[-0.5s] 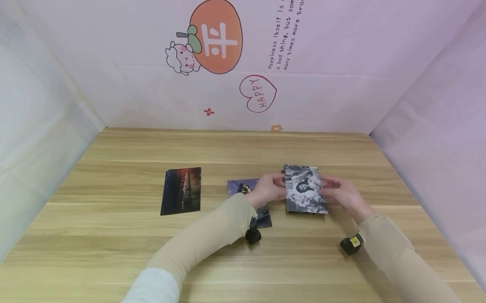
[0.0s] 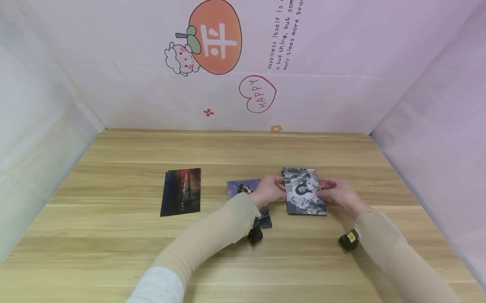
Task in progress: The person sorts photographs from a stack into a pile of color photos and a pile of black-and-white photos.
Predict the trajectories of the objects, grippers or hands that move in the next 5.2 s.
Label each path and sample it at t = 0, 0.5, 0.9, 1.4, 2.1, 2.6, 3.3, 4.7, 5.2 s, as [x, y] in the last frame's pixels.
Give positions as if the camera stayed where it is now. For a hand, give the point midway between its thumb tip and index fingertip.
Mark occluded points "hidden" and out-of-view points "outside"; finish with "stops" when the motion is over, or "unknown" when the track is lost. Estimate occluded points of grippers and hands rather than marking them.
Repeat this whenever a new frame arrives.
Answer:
left hand: [291, 187] [290, 188] [290, 189] [289, 187] [283, 186] [270, 193] [232, 191] [232, 197] [231, 197]
right hand: [321, 186] [320, 187] [320, 188] [321, 184] [310, 186] [296, 192] [279, 194] [271, 198] [271, 197]

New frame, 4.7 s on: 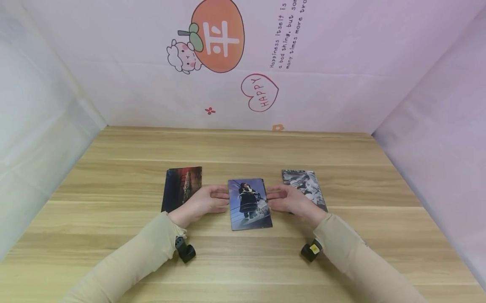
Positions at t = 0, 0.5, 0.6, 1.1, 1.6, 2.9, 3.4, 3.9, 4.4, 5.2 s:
blue color photo of a couple on a ship's bow: [249, 204] [249, 203] [249, 203] [250, 203] [247, 203] [215, 194] [196, 190] [184, 189] [181, 190] [181, 191]
left hand: [233, 196] [232, 196] [232, 197] [234, 198] [232, 196] [203, 188] [185, 187] [173, 187] stops
right hand: [272, 197] [272, 196] [272, 196] [274, 196] [271, 195] [238, 187] [219, 183] [206, 183] [204, 183] [203, 185]

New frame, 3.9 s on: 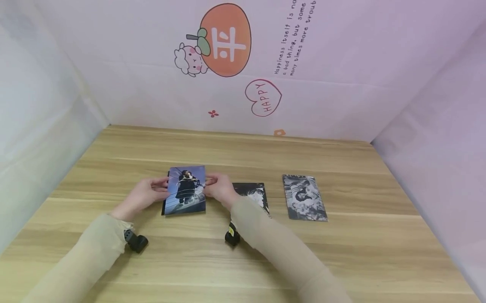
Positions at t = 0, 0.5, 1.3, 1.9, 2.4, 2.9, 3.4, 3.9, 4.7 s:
left hand: [175, 187] [173, 187] [172, 189] [177, 183] [192, 186] [208, 190] [221, 195] [227, 200] [234, 202]
right hand: [208, 184] [206, 185] [205, 187] [208, 178] [220, 177] [239, 186] [258, 192] [270, 195] [273, 200]

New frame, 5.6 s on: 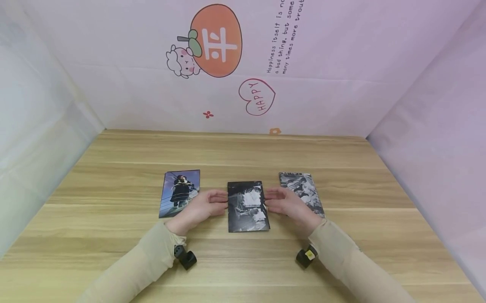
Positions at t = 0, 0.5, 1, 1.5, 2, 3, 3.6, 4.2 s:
dark black-and-white photo with a bright white patch: [248, 206] [250, 204] [259, 202] [270, 201] [287, 196] [303, 194] stops
left hand: [231, 202] [235, 200] [245, 197] [257, 195] [273, 191] [289, 189] stops
right hand: [271, 197] [273, 194] [281, 192] [292, 190] [307, 187] [322, 185] [318, 187] [317, 187]

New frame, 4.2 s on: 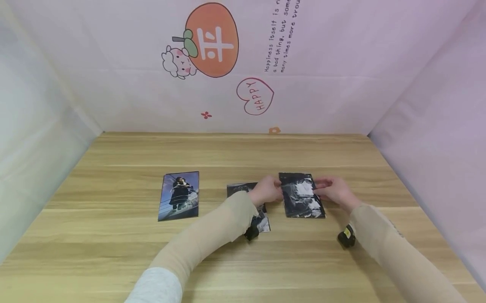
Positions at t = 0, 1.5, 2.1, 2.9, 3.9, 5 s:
black-and-white portrait photo of a woman in a gown: [248, 208] [248, 208] [248, 208] [248, 208] [247, 205] [271, 196]
left hand: [286, 188] [269, 179] [248, 184] [233, 194] [234, 196] [258, 189]
right hand: [318, 187] [299, 182] [284, 186] [270, 198] [270, 196] [292, 190]

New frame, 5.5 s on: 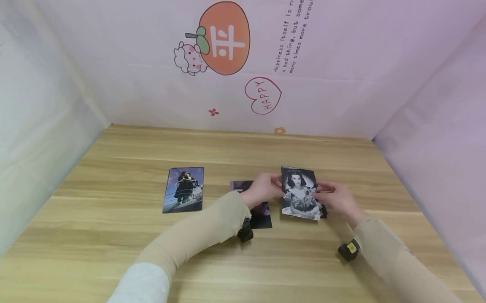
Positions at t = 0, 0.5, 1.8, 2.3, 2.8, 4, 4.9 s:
left hand: [288, 184] [293, 185] [290, 186] [290, 186] [284, 184] [238, 188] [236, 194]
right hand: [319, 189] [323, 190] [321, 191] [321, 190] [315, 185] [275, 193] [270, 192]

